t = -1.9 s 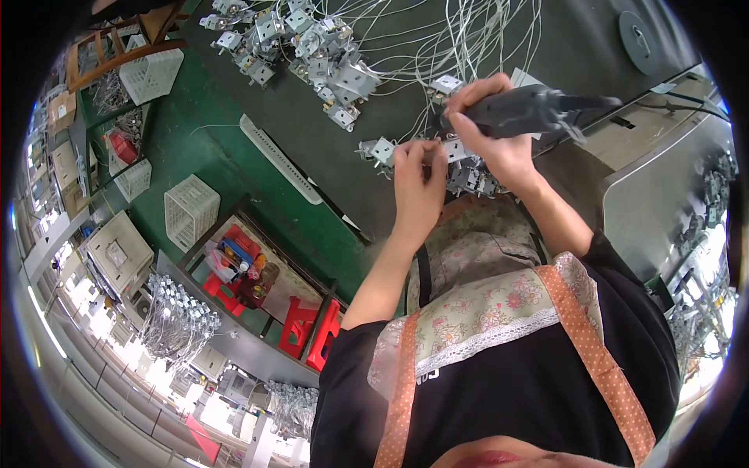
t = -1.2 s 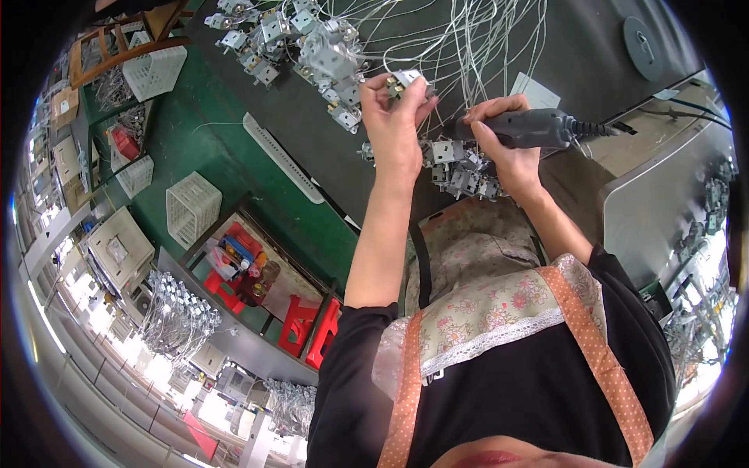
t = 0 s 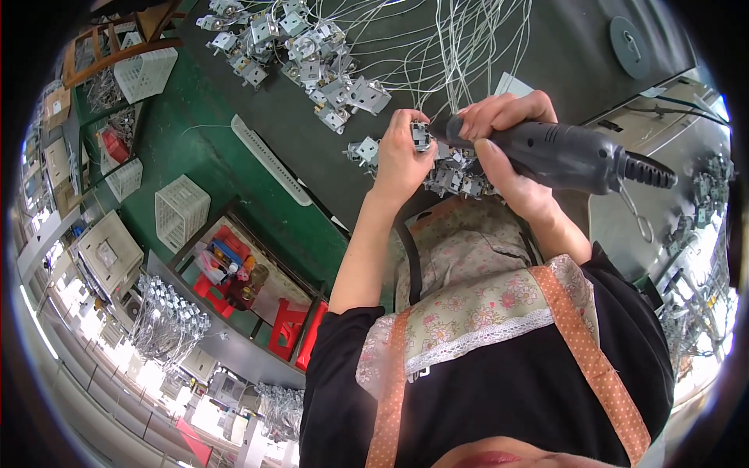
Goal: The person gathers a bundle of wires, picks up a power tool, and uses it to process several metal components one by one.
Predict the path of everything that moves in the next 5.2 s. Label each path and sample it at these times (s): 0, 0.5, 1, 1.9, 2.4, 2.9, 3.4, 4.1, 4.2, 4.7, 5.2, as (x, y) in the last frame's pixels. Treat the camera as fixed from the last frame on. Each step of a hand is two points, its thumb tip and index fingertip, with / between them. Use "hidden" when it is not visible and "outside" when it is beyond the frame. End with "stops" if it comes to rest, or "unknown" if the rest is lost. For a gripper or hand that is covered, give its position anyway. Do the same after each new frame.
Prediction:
dark grey electric screwdriver: (544, 152) (537, 140) (492, 97) (547, 153) (548, 142) (545, 135) (476, 84) (465, 88) (486, 92) (481, 90) (507, 100)
metal thermostat with wire: (420, 136) (421, 137) (446, 148) hidden hidden hidden hidden hidden hidden hidden hidden
metal thermostat with wire: (369, 96) (369, 96) (369, 96) (393, 121) (399, 122) (401, 121) hidden hidden hidden hidden hidden
metal thermostat with wire: hidden hidden hidden hidden hidden hidden hidden (387, 121) (384, 127) (391, 117) (398, 106)
left hand: (432, 143)/(422, 122) (431, 143)/(422, 121) (452, 170)/(417, 135) (381, 96)/(394, 106) (388, 98)/(399, 109) (389, 99)/(398, 109) (425, 130)/(421, 134) (404, 128)/(379, 107) (400, 128)/(383, 121) (387, 106)/(363, 67) (403, 116)/(398, 89)
right hand: (479, 146)/(503, 124) (469, 133)/(494, 111) (429, 105)/(444, 88) (493, 144)/(525, 120) (490, 132)/(521, 111) (478, 126)/(505, 105) (420, 94)/(434, 72) (420, 96)/(430, 94) (430, 95)/(440, 88) (435, 95)/(449, 86) (456, 100)/(470, 90)

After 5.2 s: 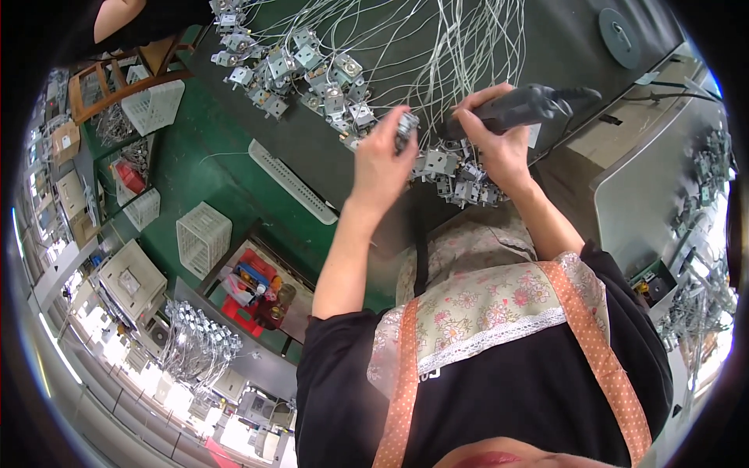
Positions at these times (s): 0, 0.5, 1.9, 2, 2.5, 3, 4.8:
dark grey electric screwdriver: (506, 111) (540, 143) (486, 102) (487, 106) (523, 124) (518, 110) (509, 125)
metal thermostat with wire: (405, 128) (424, 145) hidden hidden hidden hidden hidden
metal thermostat with wire: (388, 123) (388, 123) (398, 132) (401, 136) (402, 142) hidden hidden
left hand: (411, 137)/(402, 111) (432, 152)/(424, 124) (414, 135)/(393, 123) (419, 139)/(399, 123) (420, 147)/(406, 128) unknown
right hand: (458, 118)/(470, 106) (470, 141)/(496, 118) (443, 114)/(451, 107) (444, 114)/(452, 105) (463, 127)/(485, 105) (455, 119)/(472, 96) (446, 134)/(457, 110)

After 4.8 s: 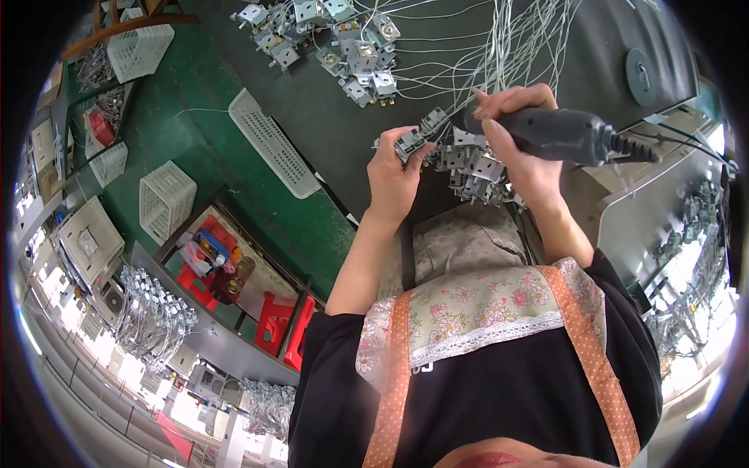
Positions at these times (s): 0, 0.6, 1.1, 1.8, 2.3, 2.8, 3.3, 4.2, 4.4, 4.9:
dark grey electric screwdriver: (544, 132) (539, 152) (541, 124) (496, 79) (508, 106) (513, 103) (519, 136) (520, 131) (514, 125) (470, 97)
metal thermostat with wire: (384, 84) (384, 84) (384, 84) (384, 84) (397, 104) (403, 113) (403, 133) stops
left hand: (426, 148)/(408, 134) (426, 150)/(413, 133) (428, 147)/(416, 132) (390, 123)/(393, 104) (391, 119)/(394, 100) (402, 118)/(405, 96) (410, 140)/(399, 123) stops
right hand: (478, 124)/(497, 105) (469, 148)/(494, 129) (474, 127)/(491, 108) (446, 88)/(455, 78) (460, 104)/(474, 95) (463, 107)/(476, 94) (459, 133)/(481, 117) (455, 130)/(479, 112) (451, 126)/(472, 109) (424, 111)/(436, 95)

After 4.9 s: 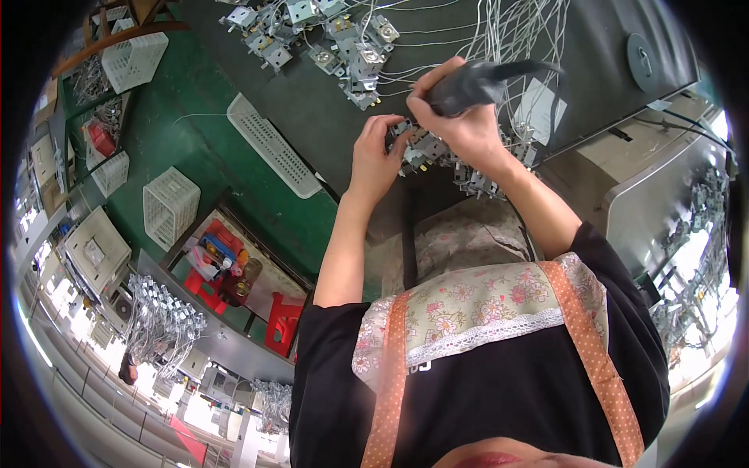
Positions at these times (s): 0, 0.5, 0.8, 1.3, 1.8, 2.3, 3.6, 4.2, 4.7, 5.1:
dark grey electric screwdriver: (463, 89) (467, 96) (472, 95) (531, 128) (526, 125) (475, 100) (549, 110) (545, 91) (523, 78) (482, 108)
metal thermostat with wire: hidden (369, 95) (372, 90) (401, 126) (404, 125) (408, 135) hidden hidden hidden hidden
metal thermostat with wire: hidden hidden hidden (375, 64) (375, 64) (375, 64) (401, 116) (409, 119) (431, 143) hidden
left hand: (405, 138)/(394, 118) (367, 85)/(355, 45) (391, 103)/(358, 74) (411, 133)/(399, 115) (414, 134)/(402, 115) (398, 128)/(392, 116) (409, 127)/(393, 110) (411, 133)/(397, 114) (426, 154)/(423, 138) (372, 69)/(346, 52)
right hand: (416, 107)/(427, 89) (422, 112)/(433, 97) (426, 112)/(438, 96) (464, 125)/(490, 103) (451, 124)/(476, 103) (425, 110)/(437, 99) (491, 99)/(514, 80) (481, 90)/(495, 77) (469, 78)/(479, 66) (433, 123)/(446, 108)

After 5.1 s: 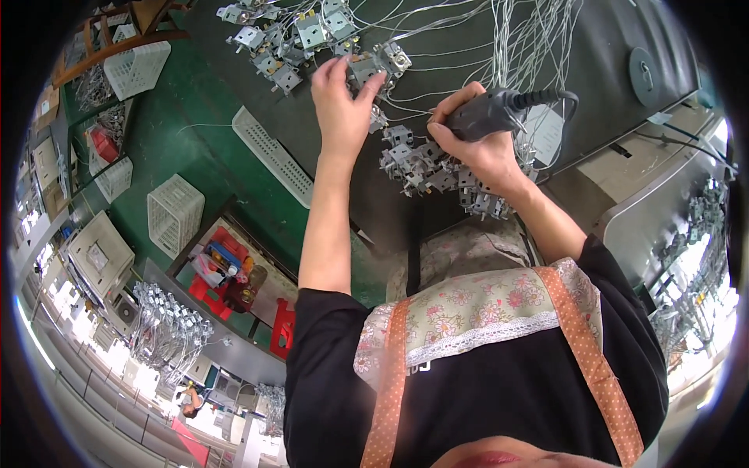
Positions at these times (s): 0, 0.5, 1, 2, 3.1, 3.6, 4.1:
dark grey electric screwdriver: (481, 116) (555, 124) (551, 134) (539, 129) (489, 103) (543, 129) (542, 131)
metal thermostat with wire: (364, 73) (419, 113) (420, 118) hidden hidden hidden hidden
metal thermostat with wire: (393, 57) (393, 57) (393, 57) (393, 57) (380, 71) (402, 121) (413, 122)
left hand: (376, 77)/(351, 60) (425, 124)/(416, 104) (425, 131)/(421, 110) unknown
right hand: (434, 130)/(447, 115) (490, 113)/(518, 94) (487, 125)/(512, 104) (477, 120)/(498, 105) (441, 115)/(453, 104) (480, 122)/(505, 105) (477, 124)/(502, 105)

